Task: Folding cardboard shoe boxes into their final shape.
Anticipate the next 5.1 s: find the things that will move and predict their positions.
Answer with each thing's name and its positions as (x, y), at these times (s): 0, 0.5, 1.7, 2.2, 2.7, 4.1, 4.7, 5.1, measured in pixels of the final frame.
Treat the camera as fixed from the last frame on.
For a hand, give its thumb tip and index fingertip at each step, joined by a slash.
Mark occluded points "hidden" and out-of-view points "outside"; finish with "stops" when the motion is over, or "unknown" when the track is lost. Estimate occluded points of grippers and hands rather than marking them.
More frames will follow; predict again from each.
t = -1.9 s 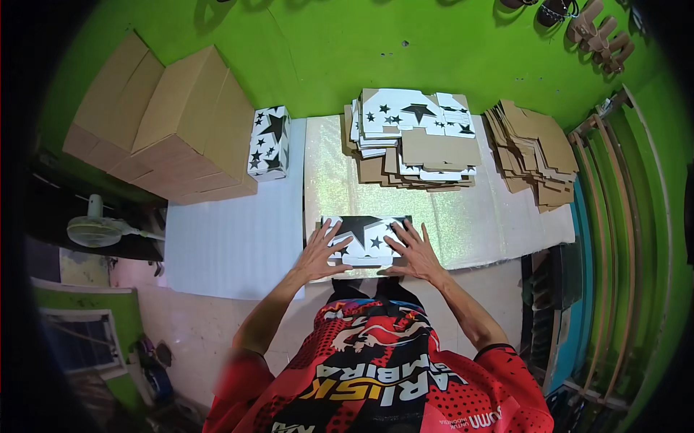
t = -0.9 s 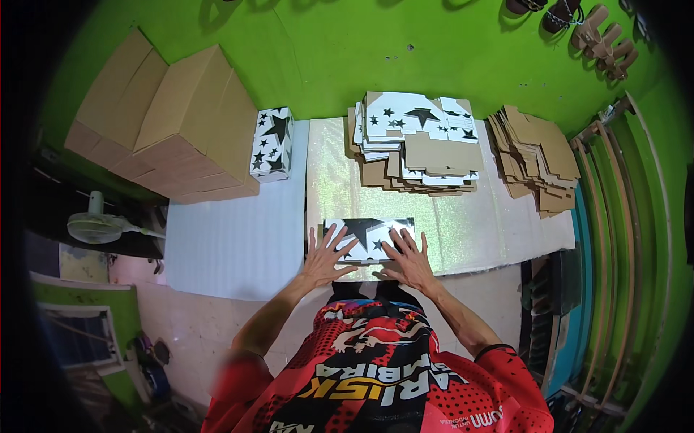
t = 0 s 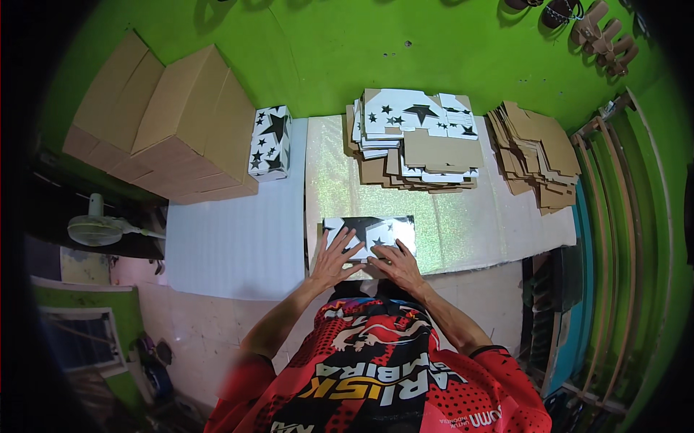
white shoe box with black stars: (368, 239) (369, 240) (371, 235) (358, 223) (361, 221) (355, 212) (264, 142) (261, 135)
left hand: (362, 268)/(365, 242) (363, 266)/(365, 242) (361, 259)/(368, 242) (352, 255)/(344, 234) (348, 238)/(344, 231) (362, 264)/(362, 243) (269, 194)/(258, 170) (281, 209)/(270, 175)
right hand: (381, 267)/(370, 257) (381, 268)/(372, 258) (383, 246)/(392, 218) (376, 271)/(387, 233) (377, 266)/(389, 234) (386, 260)/(367, 247) (286, 182)/(276, 161) (284, 171)/(278, 156)

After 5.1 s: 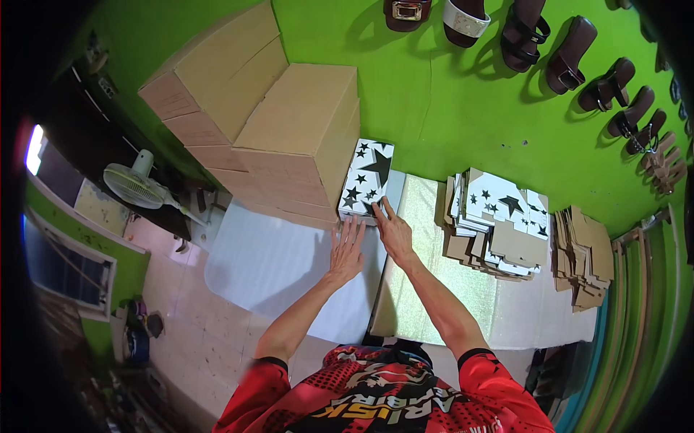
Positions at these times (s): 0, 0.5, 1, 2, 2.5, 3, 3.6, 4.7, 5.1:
white shoe box with black stars: (509, 214) (509, 214) (509, 214) (500, 250) (490, 263) (474, 286) (444, 310) (447, 319) (442, 314)
left hand: (359, 255)/(362, 220) (364, 252)/(363, 217) (381, 264)/(382, 230) (464, 253)/(455, 226) (454, 256)/(426, 235) (428, 254)/(422, 256) (371, 291)/(367, 289) (407, 304)/(412, 281) (398, 297)/(405, 280)
right hand: (377, 220)/(375, 204) (377, 211)/(375, 194) (400, 229)/(408, 211) (489, 280)/(497, 267) (501, 263)/(521, 235) (500, 278)/(513, 253) (488, 321)/(483, 314) (479, 323)/(481, 320) (468, 313)/(480, 294)

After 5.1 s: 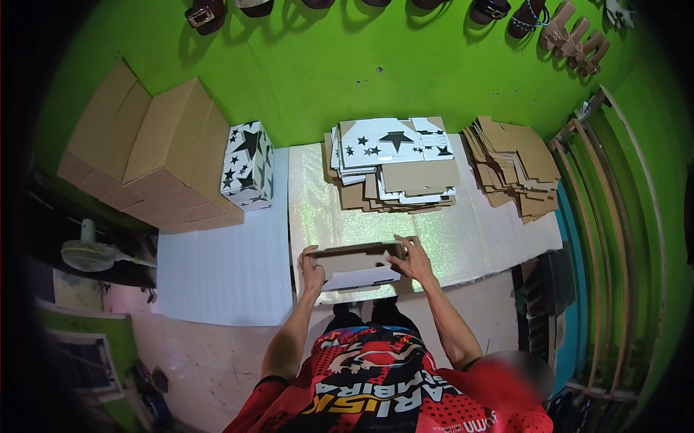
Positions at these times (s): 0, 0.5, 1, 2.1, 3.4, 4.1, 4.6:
left hand: (316, 265)/(317, 246) (320, 247)/(312, 250) (321, 246)/(317, 238) (354, 270)/(335, 247) (345, 265)/(330, 245) stops
right hand: (388, 258)/(396, 236) (381, 230)/(397, 231) (382, 285)/(384, 284) (361, 280)/(367, 248) (377, 279)/(385, 242) (389, 245)/(394, 228) (388, 245)/(395, 228)

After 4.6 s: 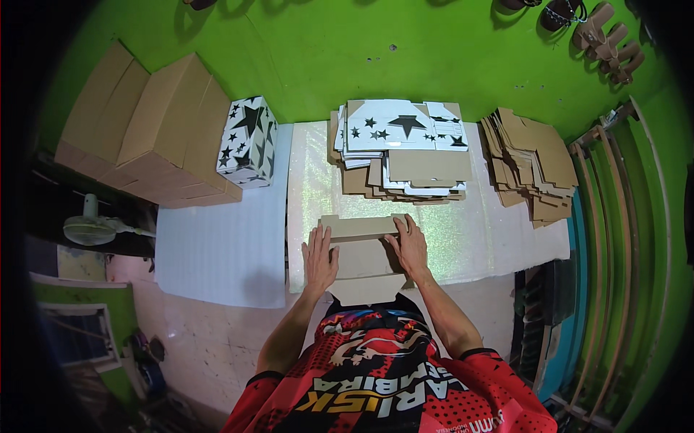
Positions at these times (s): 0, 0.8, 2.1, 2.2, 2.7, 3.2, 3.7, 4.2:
left hand: (336, 250)/(328, 228) (281, 279)/(264, 271) (310, 241)/(302, 210) (315, 230)/(311, 195) (317, 242)/(310, 222) (322, 264)/(315, 251) (365, 258)/(360, 232) unknown
right hand: (387, 236)/(397, 218) (435, 248)/(444, 241) (404, 230)/(412, 203) (398, 226)/(400, 194) (399, 234)/(401, 220) (390, 262)/(397, 249) (417, 268)/(435, 247) (387, 283)/(396, 259)

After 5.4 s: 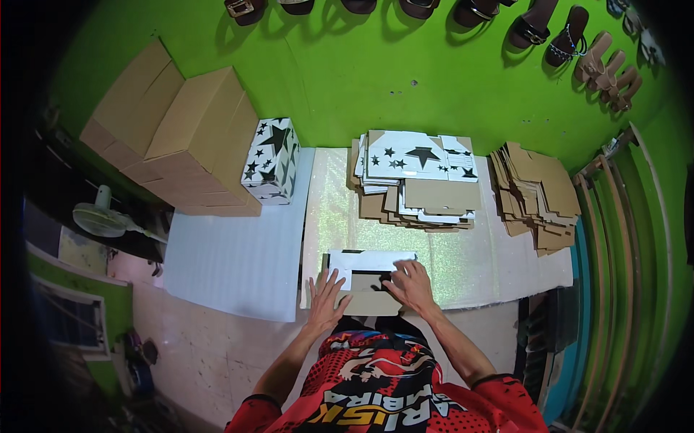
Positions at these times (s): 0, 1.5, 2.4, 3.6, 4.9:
left hand: (350, 299)/(343, 280) (375, 275)/(377, 249) (338, 308)/(333, 270) (362, 296)/(361, 276) (322, 258)/(319, 258)
right hand: (386, 285)/(393, 275) (399, 284)/(400, 274) (400, 307)/(408, 275) (383, 295)/(383, 274) (415, 249)/(425, 250)

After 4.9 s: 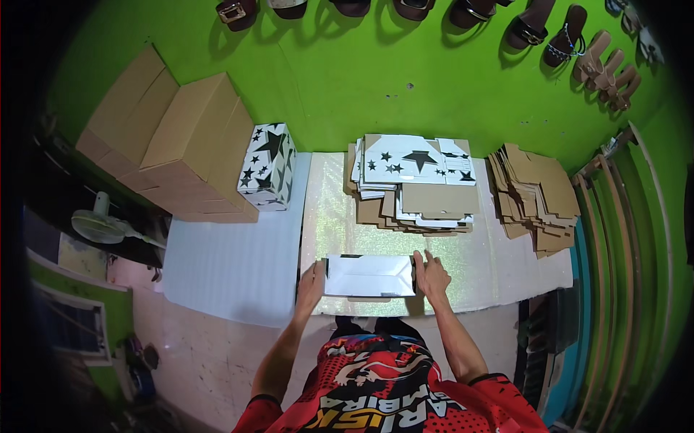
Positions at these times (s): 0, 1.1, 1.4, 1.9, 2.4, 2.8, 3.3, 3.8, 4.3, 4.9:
white shoe box with black stars: (370, 276) (359, 273) (361, 273) (356, 278) (368, 281) (374, 278) (376, 272) stops
left hand: (321, 263)/(318, 263) (314, 299)/(312, 285) (304, 270)/(303, 262) (336, 275)/(327, 265) (353, 309)/(354, 303) (328, 262)/(328, 266) (332, 286)/(328, 280) (331, 290)/(329, 281) (341, 295)/(327, 288) (340, 306)/(334, 283)
right hand: (414, 253)/(424, 254) (408, 298)/(411, 276) (415, 279)/(424, 269) (388, 278)/(403, 274) (352, 293)/(360, 257) (377, 309)/(371, 283) (407, 235)/(413, 214) (425, 292)/(438, 282) (417, 297)/(432, 290) (413, 307)/(426, 285)

